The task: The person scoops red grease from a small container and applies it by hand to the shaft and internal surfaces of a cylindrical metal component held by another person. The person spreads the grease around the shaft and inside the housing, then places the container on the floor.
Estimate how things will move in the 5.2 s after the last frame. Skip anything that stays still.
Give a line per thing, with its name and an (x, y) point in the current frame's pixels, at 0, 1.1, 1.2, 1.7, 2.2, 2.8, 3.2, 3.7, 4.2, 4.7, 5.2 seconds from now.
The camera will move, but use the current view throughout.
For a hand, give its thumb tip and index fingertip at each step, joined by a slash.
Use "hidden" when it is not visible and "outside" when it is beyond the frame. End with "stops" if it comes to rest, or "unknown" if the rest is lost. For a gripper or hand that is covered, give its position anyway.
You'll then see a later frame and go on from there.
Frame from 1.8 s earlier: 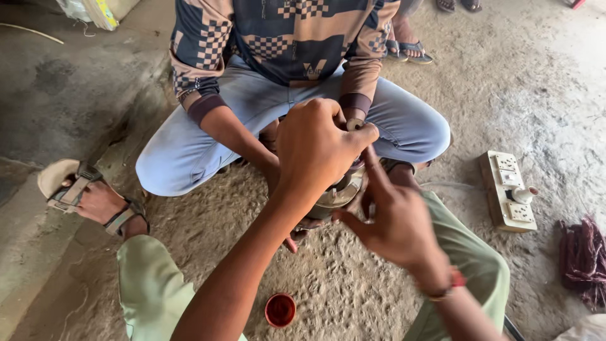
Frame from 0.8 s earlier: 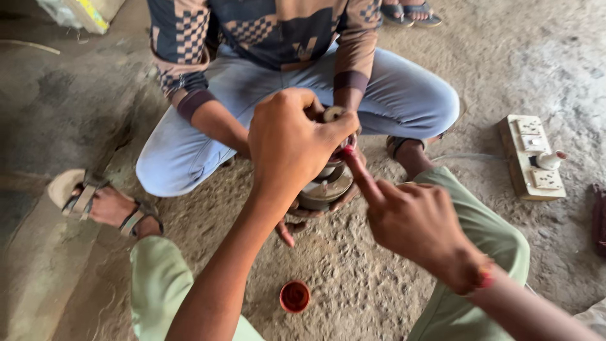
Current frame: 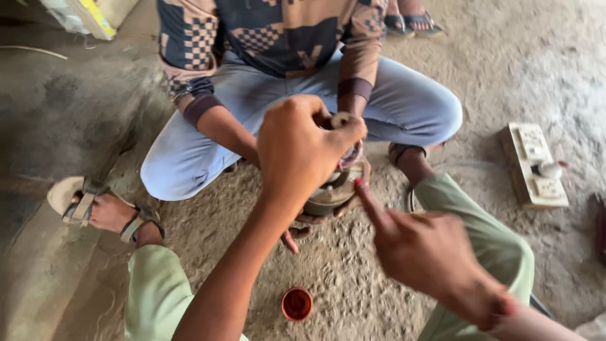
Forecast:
cylindrical metal housing with shaft and bearing: (331, 185) (322, 186) (323, 186) (326, 186) (312, 186) (316, 183) (318, 187) (327, 178) (326, 173) stops
left hand: (359, 122)/(329, 130) (351, 128)/(317, 135) (351, 129)/(316, 137) (349, 129)/(317, 136) (333, 130)/(299, 139) (332, 136)/(297, 139) (336, 142)/(303, 142) (350, 122)/(320, 121) (295, 318)/(240, 274) outside/(274, 276) (285, 338)/(253, 295)
right hand: (383, 229)/(357, 179) (345, 208)/(350, 139) (349, 199)/(348, 139) (392, 187)/(366, 138) (330, 224)/(333, 142) (389, 176)/(339, 155) (367, 185)/(331, 138) (436, 161)/(404, 128) (370, 283)/(362, 265) (342, 306)/(330, 268) (335, 310)/(325, 271)

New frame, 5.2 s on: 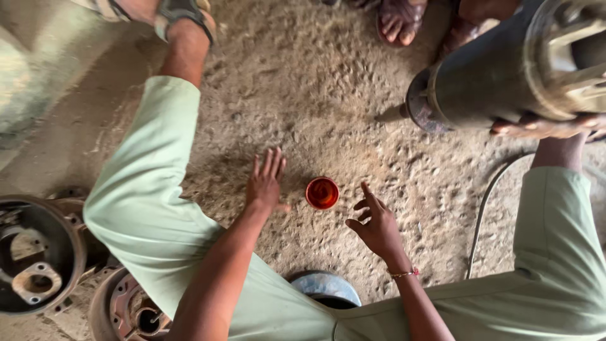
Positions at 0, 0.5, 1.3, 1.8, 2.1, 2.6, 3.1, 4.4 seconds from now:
left hand: (288, 212)/(280, 160) (252, 115)/(236, 82) (257, 183)/(253, 173) (305, 199)/(288, 160) (322, 203)/(309, 161) (312, 208)/(301, 165) (310, 210)/(302, 165) (308, 211)/(301, 166)
right hand: (349, 222)/(363, 185) (341, 206)/(357, 169) (349, 208)/(369, 173) (457, 231)/(500, 183) (588, 234)/outside outside outside outside

